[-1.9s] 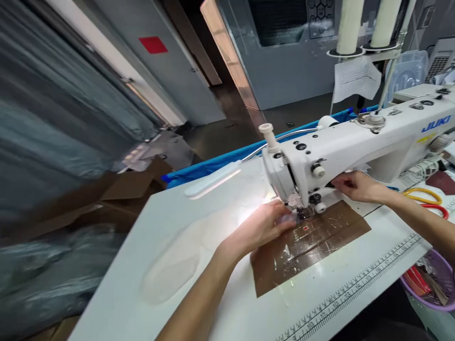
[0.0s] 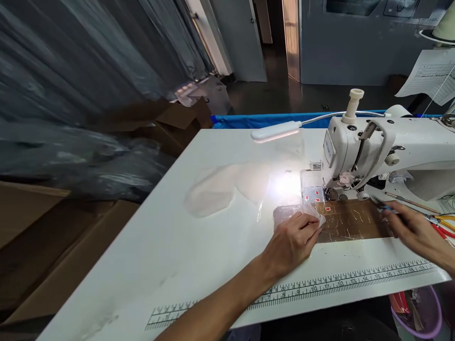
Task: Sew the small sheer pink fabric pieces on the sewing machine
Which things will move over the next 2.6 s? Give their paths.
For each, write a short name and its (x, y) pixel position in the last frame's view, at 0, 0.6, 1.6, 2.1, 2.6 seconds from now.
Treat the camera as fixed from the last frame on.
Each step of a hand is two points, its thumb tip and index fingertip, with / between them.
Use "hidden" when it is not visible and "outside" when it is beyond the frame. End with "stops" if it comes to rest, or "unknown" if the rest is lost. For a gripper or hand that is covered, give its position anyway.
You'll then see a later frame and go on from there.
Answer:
sheer pink fabric piece: (306, 210) (309, 227) (309, 214) (290, 182) (282, 176)
blue thread snips: (383, 206) (329, 205) (424, 216) (424, 216) hidden
left hand: (318, 228)/(322, 229) (333, 252)/(339, 248) (307, 200)/(313, 195) (291, 171)/(286, 174) (275, 168)/(278, 158)
right hand: (382, 209)/(376, 215) (329, 200)/(335, 216) (368, 206)/(362, 206) (296, 201)/(291, 178) (292, 171)/(291, 174)

